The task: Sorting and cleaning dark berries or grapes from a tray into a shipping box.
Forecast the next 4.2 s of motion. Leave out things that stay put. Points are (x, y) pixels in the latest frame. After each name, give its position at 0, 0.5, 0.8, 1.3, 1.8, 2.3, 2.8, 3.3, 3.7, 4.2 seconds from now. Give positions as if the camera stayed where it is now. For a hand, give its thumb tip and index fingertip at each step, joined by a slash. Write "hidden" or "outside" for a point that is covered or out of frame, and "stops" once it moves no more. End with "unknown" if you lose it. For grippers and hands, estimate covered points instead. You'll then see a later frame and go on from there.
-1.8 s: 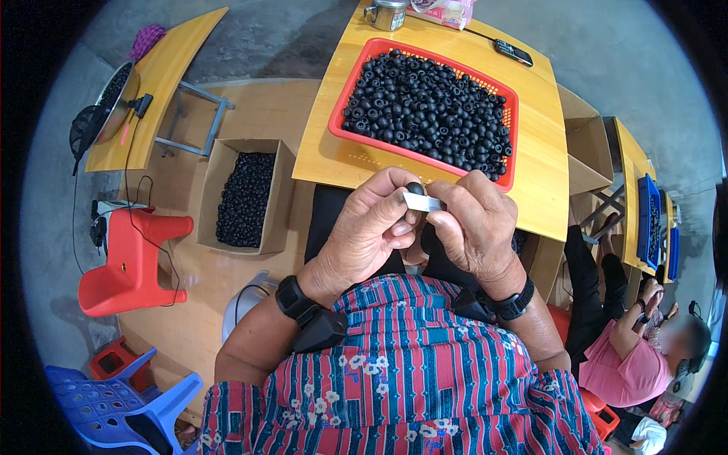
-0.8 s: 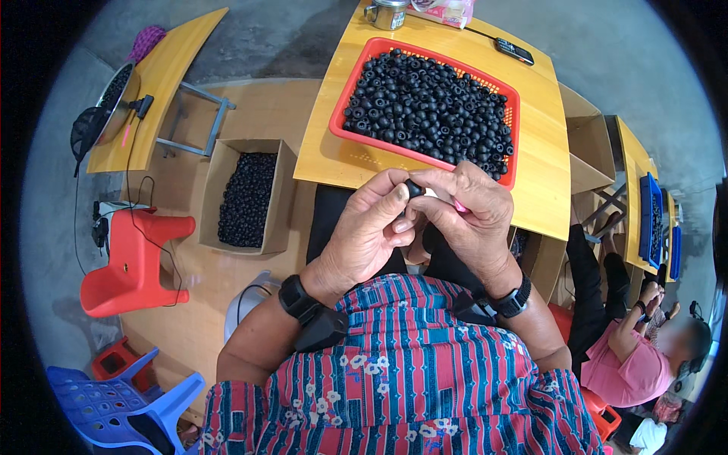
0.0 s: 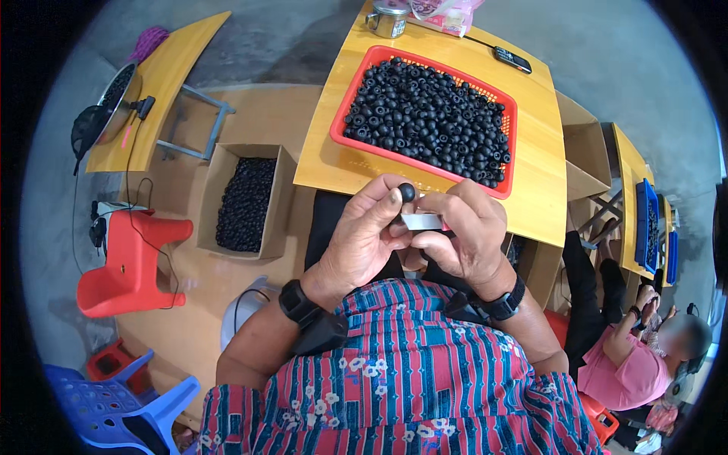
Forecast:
small knife with pink handle: (437, 222) (429, 215) (430, 212) (432, 214) (454, 173) (429, 219) (440, 221) (431, 211) (432, 185) (463, 140)
small black hollow ball: (406, 192) (411, 201) (410, 202) (412, 204) (409, 206) (401, 197) (409, 194) (412, 199) (410, 206) (378, 212)
left hand: (391, 188)/(408, 191) (398, 207)/(415, 196) (396, 208)/(414, 198) (395, 209)/(412, 202) (397, 206)/(412, 204) (391, 201)/(403, 188) (396, 193)/(408, 190) (398, 198)/(412, 197) (396, 205)/(410, 202) (373, 186)/(393, 187)
right hand: (414, 230)/(423, 205) (412, 228)/(428, 199) (414, 226)/(431, 198) (417, 228)/(434, 203) (448, 190)/(447, 173) (413, 217)/(413, 190) (422, 220)/(425, 200) (419, 224)/(431, 197) (436, 196)/(440, 184) (451, 138)/(450, 132)

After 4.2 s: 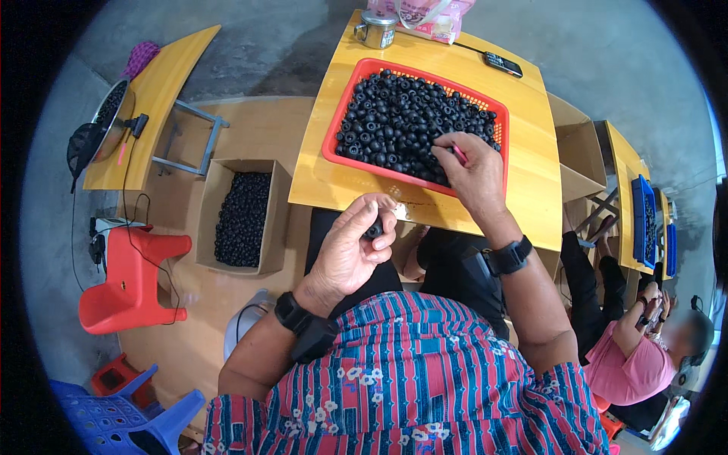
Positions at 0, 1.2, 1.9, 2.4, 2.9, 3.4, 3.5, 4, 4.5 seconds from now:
small knife with pink handle: (455, 151) (416, 124) (413, 132) (404, 130) (416, 123) (441, 184) (439, 191) (445, 204) hidden
small black hollow ball: (373, 229) (370, 232) (371, 236) (378, 237) (372, 236) (386, 245) (387, 244) hidden hidden
small black hollow ball: hidden hidden hidden hidden hidden (407, 201) (405, 208) (402, 221) (393, 213)
left hand: (367, 204)/(387, 203) (375, 205)/(389, 205) (378, 205)/(390, 210) (385, 206)/(397, 208) (379, 207)/(390, 208) (392, 211)/(409, 204) (392, 211)/(408, 204) (390, 217)/(405, 211) (384, 214)/(394, 209)
right hand: (443, 150)/(442, 144) (416, 135)/(418, 128) (411, 142)/(408, 132) (406, 145)/(404, 131) (410, 147)/(411, 134) (404, 215)/(406, 200) (405, 222)/(407, 203) (404, 236)/(408, 211) (425, 226)/(417, 207)

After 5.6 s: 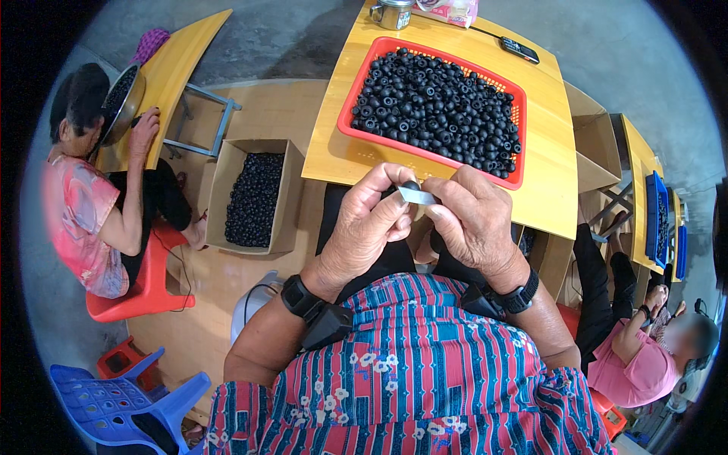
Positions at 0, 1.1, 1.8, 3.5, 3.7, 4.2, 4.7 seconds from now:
small knife with pink handle: (428, 198) (439, 202) (426, 198) (466, 184) (485, 162) (451, 119) (477, 146)
left hand: (401, 188)/(411, 181) (395, 188)/(411, 176) (391, 183)/(407, 176) (281, 166)/(283, 161) (247, 186)/(247, 177) (310, 180)/(316, 173) (415, 177)/(425, 161)
right hand: (429, 211)/(430, 188) (425, 201)/(417, 174) (417, 214)/(425, 186) (442, 179)/(444, 173) (465, 156)/(467, 153) (457, 121)/(447, 113) (444, 167)/(447, 147)

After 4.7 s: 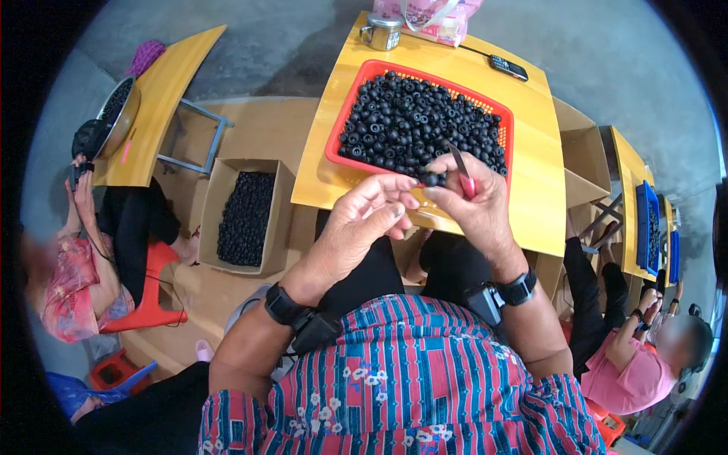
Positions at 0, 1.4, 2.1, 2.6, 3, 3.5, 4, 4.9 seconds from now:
small knife with pink handle: (463, 173) (423, 232) (421, 232) (436, 233) (436, 250) (429, 241) (420, 237) (436, 232)
small black hollow ball: (431, 180) (408, 220) (408, 222) stops
left hand: (402, 206)/(412, 188) (398, 221)/(409, 211) (400, 224)/(408, 217) (398, 220)/(406, 213) (395, 223)/(405, 213) stops
right hand: (431, 194)/(433, 174) (421, 248)/(424, 217) (425, 242)/(424, 216) (412, 242)/(412, 209) (424, 240)/(416, 218) (411, 255)/(422, 223) (411, 251)/(419, 221) (415, 236)/(413, 207)

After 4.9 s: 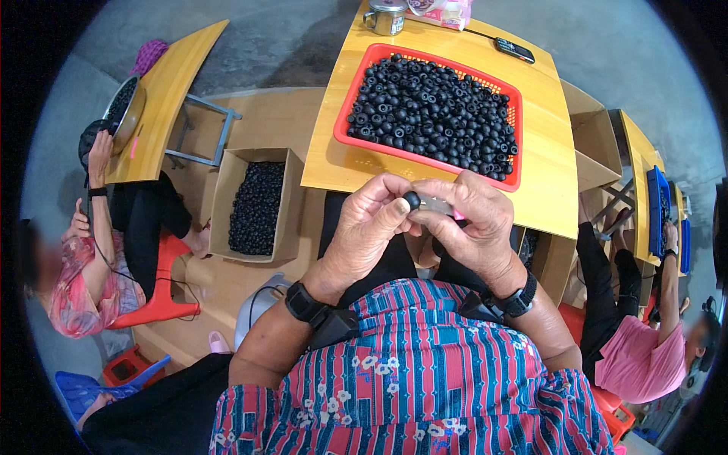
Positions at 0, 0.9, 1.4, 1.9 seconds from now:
small knife with pink handle: (446, 209) (416, 129) (396, 137) (457, 149)
small black hollow ball: (411, 200) (378, 211) hidden hidden
left hand: (401, 202)/(411, 195) (375, 187)/(389, 185) (387, 188)/(392, 189) (396, 182)/(417, 169)
right hand: (424, 215)/(421, 184) (424, 137)/(407, 125) (411, 137)/(402, 131) (415, 190)/(417, 166)

